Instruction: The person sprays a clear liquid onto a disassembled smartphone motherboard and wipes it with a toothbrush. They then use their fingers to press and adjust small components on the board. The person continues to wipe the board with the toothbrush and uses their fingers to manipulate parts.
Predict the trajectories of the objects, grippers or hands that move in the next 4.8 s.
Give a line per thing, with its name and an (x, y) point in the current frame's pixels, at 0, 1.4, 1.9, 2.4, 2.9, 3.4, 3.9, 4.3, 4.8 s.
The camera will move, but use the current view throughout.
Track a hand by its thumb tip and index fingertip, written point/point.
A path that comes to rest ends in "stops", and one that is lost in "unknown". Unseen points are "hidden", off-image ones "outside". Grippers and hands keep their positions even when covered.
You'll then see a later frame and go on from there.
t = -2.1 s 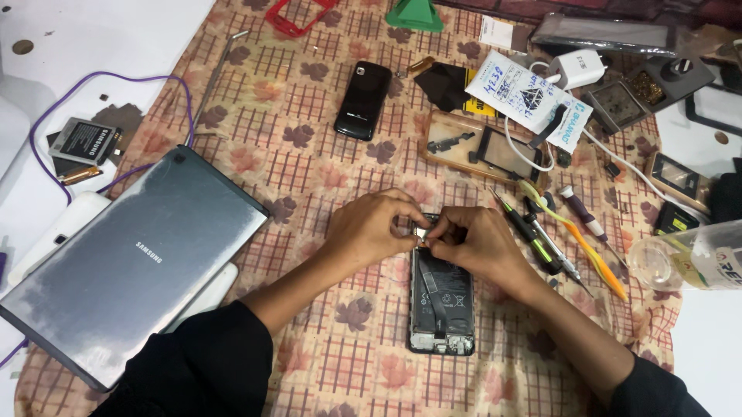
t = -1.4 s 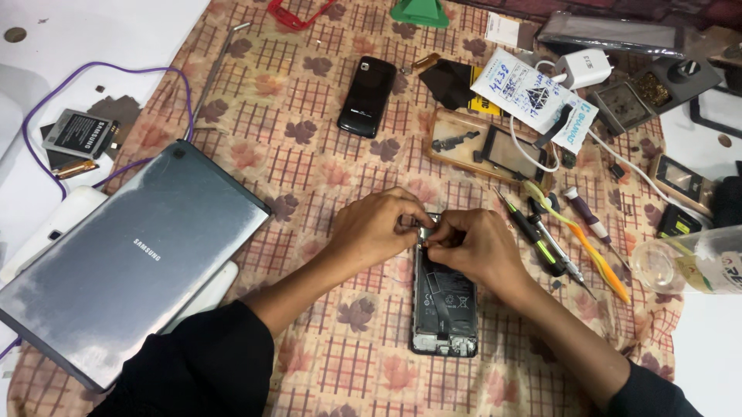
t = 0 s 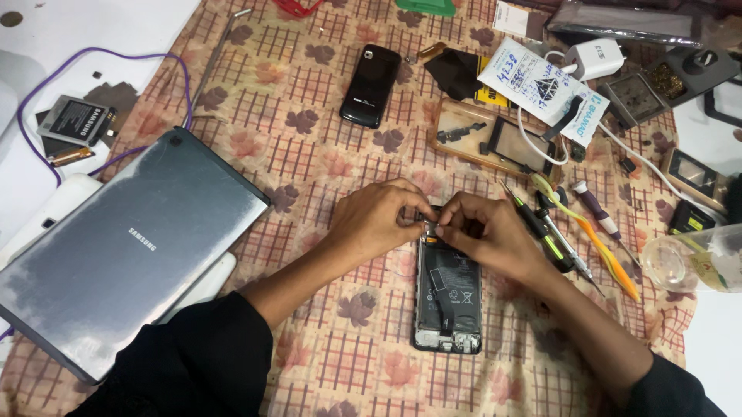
right hand: (444, 237)/(443, 227) (439, 253)/(433, 243) (444, 254)/(436, 241) (463, 281)/(442, 236) (485, 265)/(434, 234) (483, 242)/(435, 230) (472, 235)/(441, 235) (468, 244)/(436, 238) (461, 251)/(433, 235)

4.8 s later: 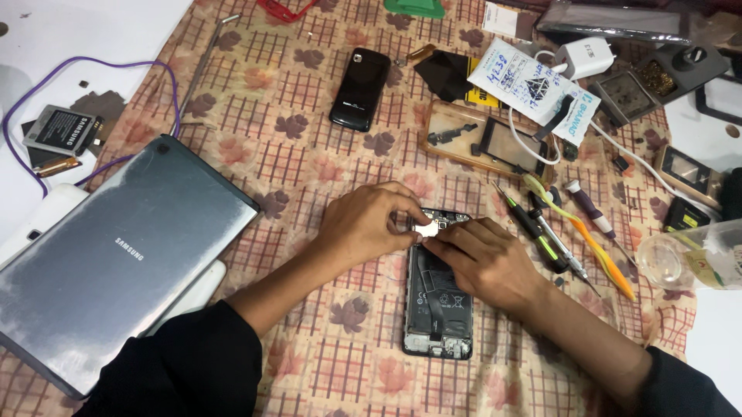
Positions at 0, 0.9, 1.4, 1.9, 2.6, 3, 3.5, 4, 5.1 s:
right hand: (456, 255)/(428, 240) (459, 258)/(428, 241) (457, 249)/(434, 241) (456, 250)/(433, 240) (453, 247)/(433, 241) (473, 237)/(447, 226) (471, 241)/(446, 235) (459, 275)/(428, 262) (457, 272)/(427, 260)

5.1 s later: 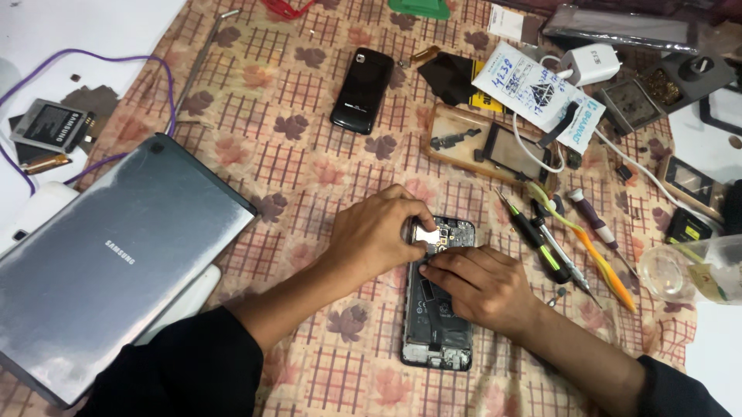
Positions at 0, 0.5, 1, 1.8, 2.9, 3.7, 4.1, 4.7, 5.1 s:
left hand: (416, 256)/(426, 226) (420, 256)/(428, 207) (423, 255)/(428, 220) (419, 262)/(426, 221) (427, 260)/(431, 223) (424, 256)/(427, 223) stops
right hand: (457, 281)/(427, 268) (463, 262)/(434, 257) (464, 261)/(438, 257) (468, 260)/(442, 253) (480, 380)/(466, 367) (438, 343)/(437, 296) (463, 342)/(435, 295) stops

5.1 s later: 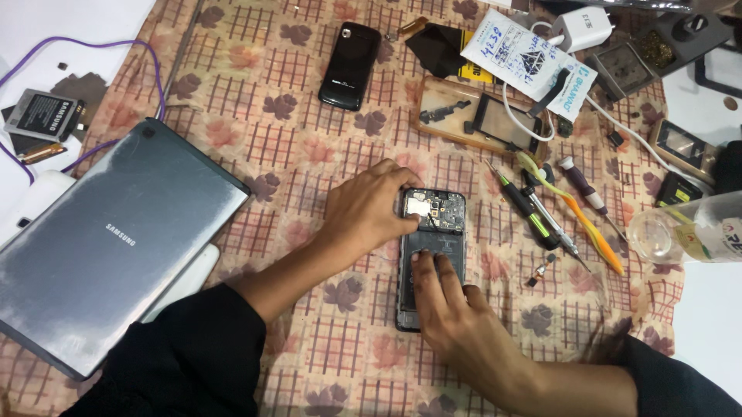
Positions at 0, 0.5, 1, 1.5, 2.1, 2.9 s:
left hand: (410, 227)/(410, 188) (400, 227)/(412, 190) (403, 230)/(412, 185) (410, 230)/(415, 191) (415, 219)/(416, 191) (409, 261)/(416, 182)
right hand: (447, 300)/(422, 262) (441, 303)/(426, 262) (439, 221)/(436, 214) (430, 230)/(437, 221) (566, 217)/(560, 207) (571, 212)/(573, 200)

